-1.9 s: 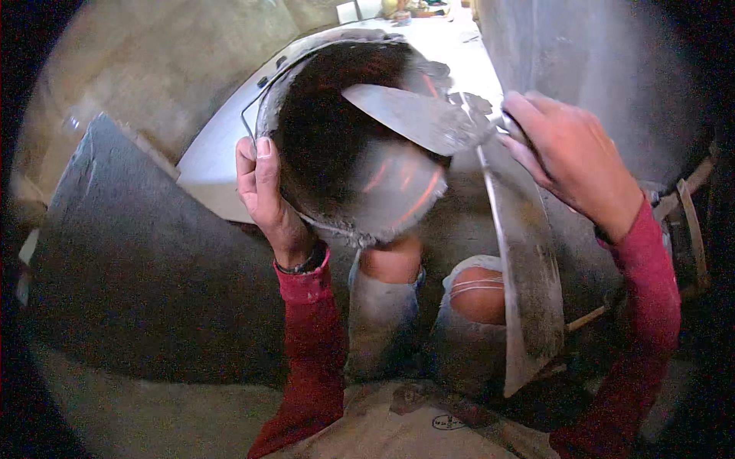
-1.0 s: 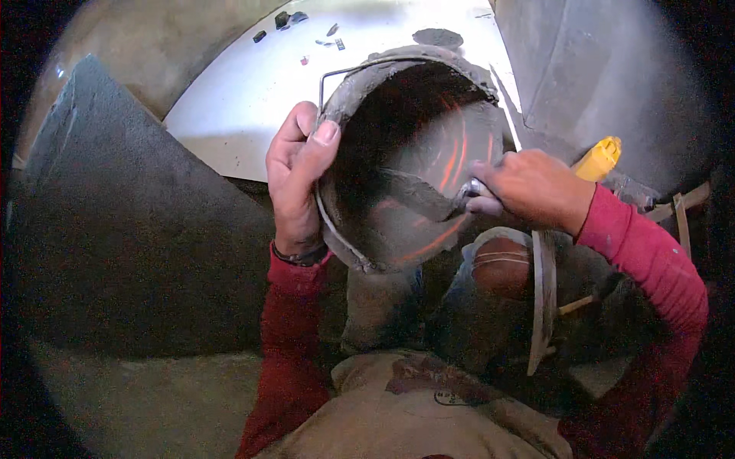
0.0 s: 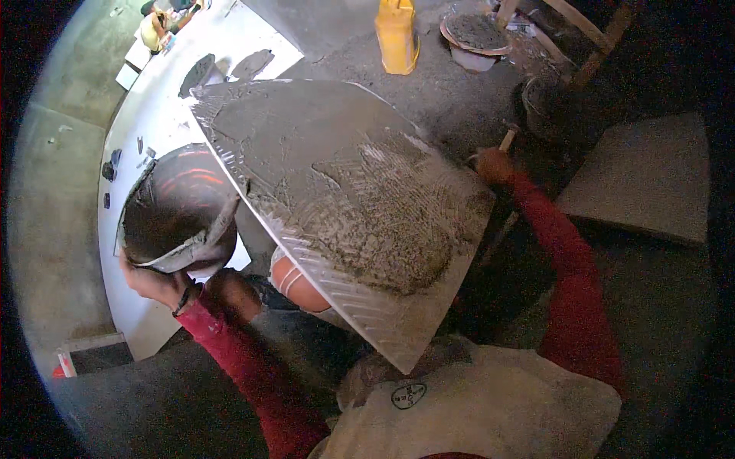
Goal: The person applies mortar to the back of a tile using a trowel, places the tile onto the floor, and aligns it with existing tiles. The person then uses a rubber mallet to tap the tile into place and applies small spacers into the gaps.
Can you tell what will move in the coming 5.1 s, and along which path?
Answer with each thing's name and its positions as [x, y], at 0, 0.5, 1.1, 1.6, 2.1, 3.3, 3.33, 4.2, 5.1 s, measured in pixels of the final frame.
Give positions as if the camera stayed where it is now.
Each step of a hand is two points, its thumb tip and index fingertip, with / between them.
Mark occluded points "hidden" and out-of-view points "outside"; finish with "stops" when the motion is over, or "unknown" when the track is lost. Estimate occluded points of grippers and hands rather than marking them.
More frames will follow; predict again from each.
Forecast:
mortar-coated bucket with wire handle: [180, 215] [194, 211] [187, 216] [187, 220] [184, 219] [189, 211] [192, 209] [112, 321] [126, 321]
metal trowel with wooden handle: [454, 155] [459, 150] [424, 200] [439, 150] [417, 210] [388, 145] [385, 149] [125, 226] [188, 304]
left hand: [122, 249]/[126, 230] [135, 246]/[141, 225] [128, 252]/[133, 233] [127, 259]/[134, 238] [128, 257]/[132, 236] [136, 243]/[141, 223] [136, 242]/[141, 222] [92, 361]/[104, 369] [96, 328]/[107, 339]
right hand: [474, 167]/[468, 153] [487, 163]/[490, 156] [461, 216]/[458, 194] [458, 158]/[458, 146] [467, 233]/[454, 205] [423, 160]/[428, 151] [421, 166]/[425, 155] [133, 178]/[127, 150] [189, 282]/[184, 258]

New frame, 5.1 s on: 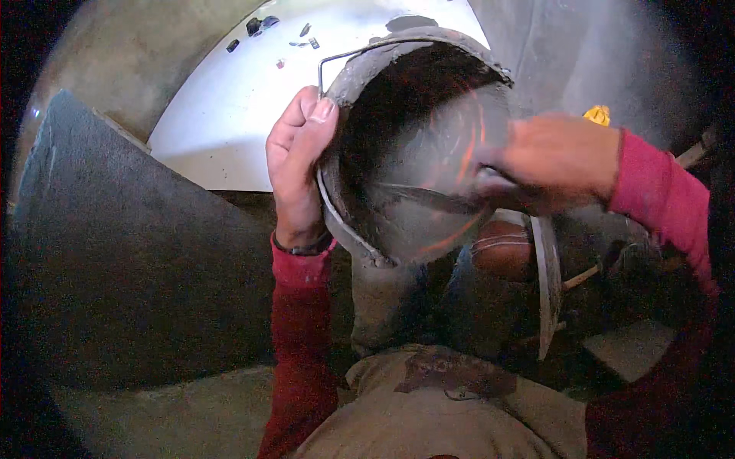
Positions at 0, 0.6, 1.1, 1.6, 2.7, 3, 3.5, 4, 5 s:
mortar-coated bucket with wire handle: [413, 147] [426, 137] [445, 152] [355, 82] [351, 116] [374, 119] [379, 118] [380, 122] [400, 128]
metal trowel with wooden handle: [446, 197] [453, 159] [448, 216] [619, 206] [577, 321] [567, 312] [566, 308] [563, 317] [563, 281]
left hand: [325, 101]/[318, 127] [358, 81]/[347, 118] [334, 111]/[338, 101] [254, 70]/[266, 57] [266, 94]/[277, 81] [294, 89]/[308, 81] [308, 82]/[320, 75] [305, 85]/[317, 78] [333, 88]/[346, 85]
right hand: [496, 190]/[497, 168] [503, 136]/[499, 125] [511, 238]/[494, 210] [610, 263]/[614, 244] [585, 332]/[586, 330] [576, 323]/[581, 315] [573, 322]/[576, 311] [568, 335]/[570, 324] [567, 298]/[573, 291]

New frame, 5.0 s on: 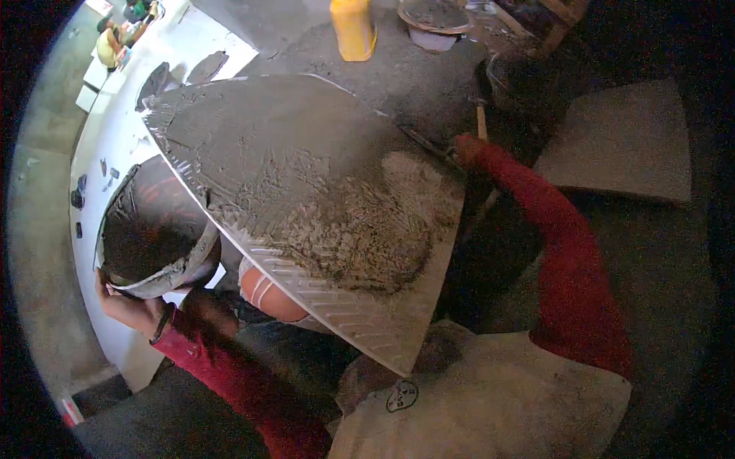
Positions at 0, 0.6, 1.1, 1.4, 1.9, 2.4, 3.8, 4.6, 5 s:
mortar-coated bucket with wire handle: [157, 232] [148, 239] [148, 241] [151, 240] [151, 235] [150, 239] [147, 331] [151, 338] [108, 272]
metal trowel with wooden handle: [434, 147] [436, 154] [443, 212] [463, 182] [504, 189] [429, 201] [160, 248] [222, 315] [149, 310]
left hand: [99, 277]/[104, 258] [92, 290]/[94, 273] [92, 289]/[92, 271] [94, 288]/[96, 269] [98, 281]/[94, 264] [99, 284]/[95, 267] [92, 333]/[120, 359] [122, 407]/[134, 406] [93, 377]/[74, 348]
right hand: [452, 157]/[453, 144] [463, 163]/[459, 152] [492, 236]/[478, 215] [484, 201]/[483, 194] [526, 208]/[516, 195] [457, 217]/[455, 212] [162, 209]/[159, 187] [250, 309]/[255, 279] [203, 297]/[236, 274]

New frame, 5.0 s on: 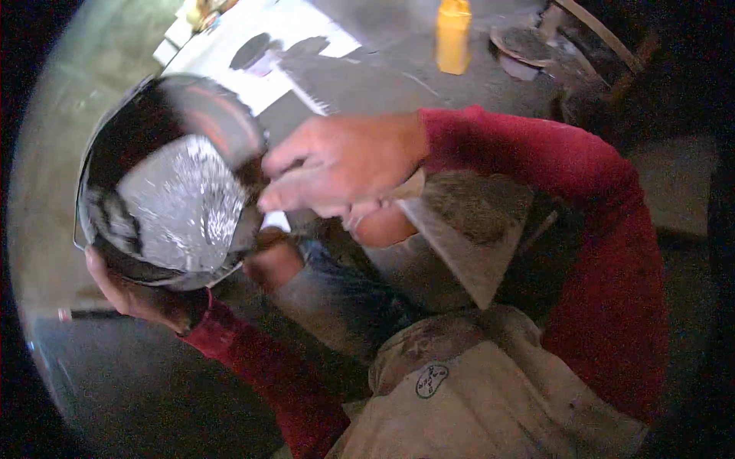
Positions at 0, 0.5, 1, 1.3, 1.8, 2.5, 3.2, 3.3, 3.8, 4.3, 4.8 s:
mortar-coated bucket with wire handle: [170, 178] [223, 160] [224, 158] [222, 160] [226, 158] [217, 165] [228, 155] [230, 153] [224, 156] stops
metal trowel with wooden handle: [212, 201] [516, 185] [531, 176] [502, 197] [505, 205] [494, 165] [507, 206] [505, 207] [538, 209] [525, 265] [499, 273]
left hand: [108, 264]/[100, 234] [147, 188]/[156, 180] [144, 185]/[155, 168] [146, 183]/[157, 168] [152, 176]/[159, 166] [148, 188]/[157, 172] [151, 172]/[162, 155] [150, 173]/[160, 156] stops
right hand: [277, 201]/[310, 201] [538, 214]/[541, 198] [552, 198]/[551, 187] [528, 215]/[526, 192] [535, 222]/[532, 210] [523, 199]/[521, 183] [557, 226]/[550, 208] [544, 234]/[538, 217] [567, 215]/[564, 205] [563, 261]/[568, 256] [546, 274]/[556, 267]

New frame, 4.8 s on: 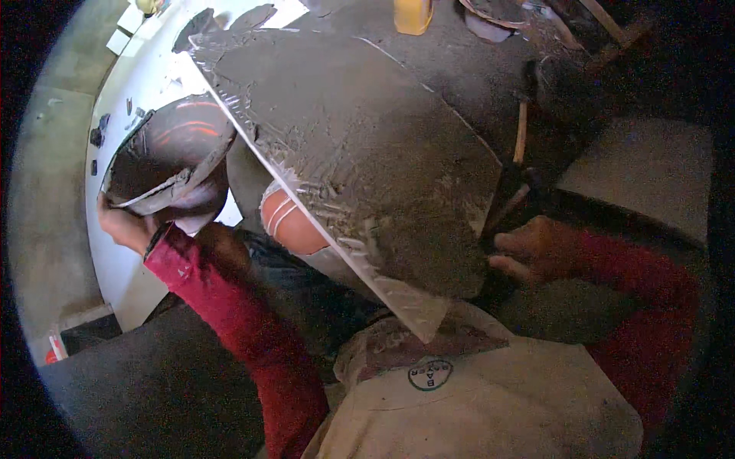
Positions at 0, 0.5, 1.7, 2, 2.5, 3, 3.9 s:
mortar-coated bucket with wire handle: [169, 158] [168, 161] [172, 158] [165, 159] [169, 157] [174, 157] [126, 166]
metal trowel with wooden handle: [448, 258] [472, 214] [433, 315] [437, 186] [463, 192] [523, 175] [327, 161]
left hand: [100, 197]/[109, 177] [104, 199]/[106, 182] [105, 184]/[116, 164] [94, 202]/[102, 183] [101, 192]/[110, 170] [103, 196]/[112, 175] [86, 227]/[91, 213]
right hand: [499, 260]/[511, 252] [510, 225]/[510, 219] [501, 334]/[509, 322] [493, 242]/[496, 239] [493, 205]/[502, 206] [538, 195]/[546, 201] [434, 169]/[423, 125]

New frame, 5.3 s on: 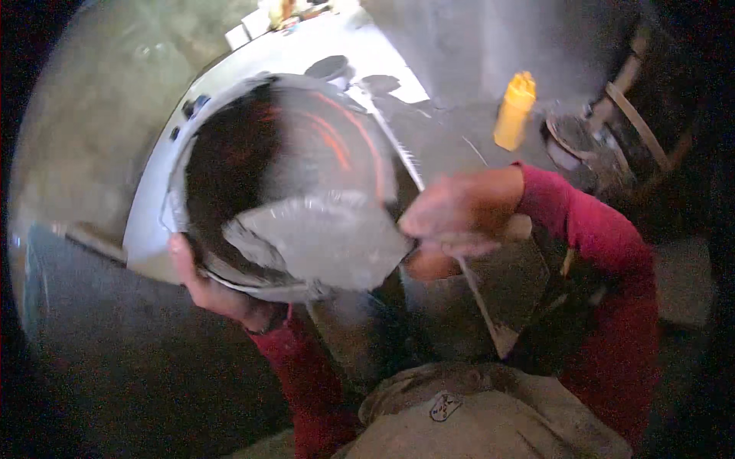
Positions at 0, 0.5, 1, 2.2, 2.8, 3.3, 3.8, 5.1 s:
mortar-coated bucket with wire handle: [281, 184] [292, 170] [300, 168] [297, 171] [307, 166] [301, 170] [292, 170] [309, 169]
metal trowel with wooden handle: [345, 239] [481, 152] [484, 157] [501, 198] [461, 145] [517, 215] [539, 259] [540, 240]
left hand: [179, 247]/[185, 208] [215, 184]/[226, 169] [226, 173]/[236, 161] [229, 172]/[237, 163] [231, 167]/[243, 156] [227, 168]/[237, 160] [217, 170]/[225, 164] [227, 164]/[238, 161]
right hand: [409, 218]/[443, 237] [491, 163]/[503, 177] [495, 171]/[504, 180] [530, 221]/[530, 216] [472, 157]/[483, 159] [526, 230]/[535, 235] [556, 276]/[559, 282] [546, 254]/[547, 263]

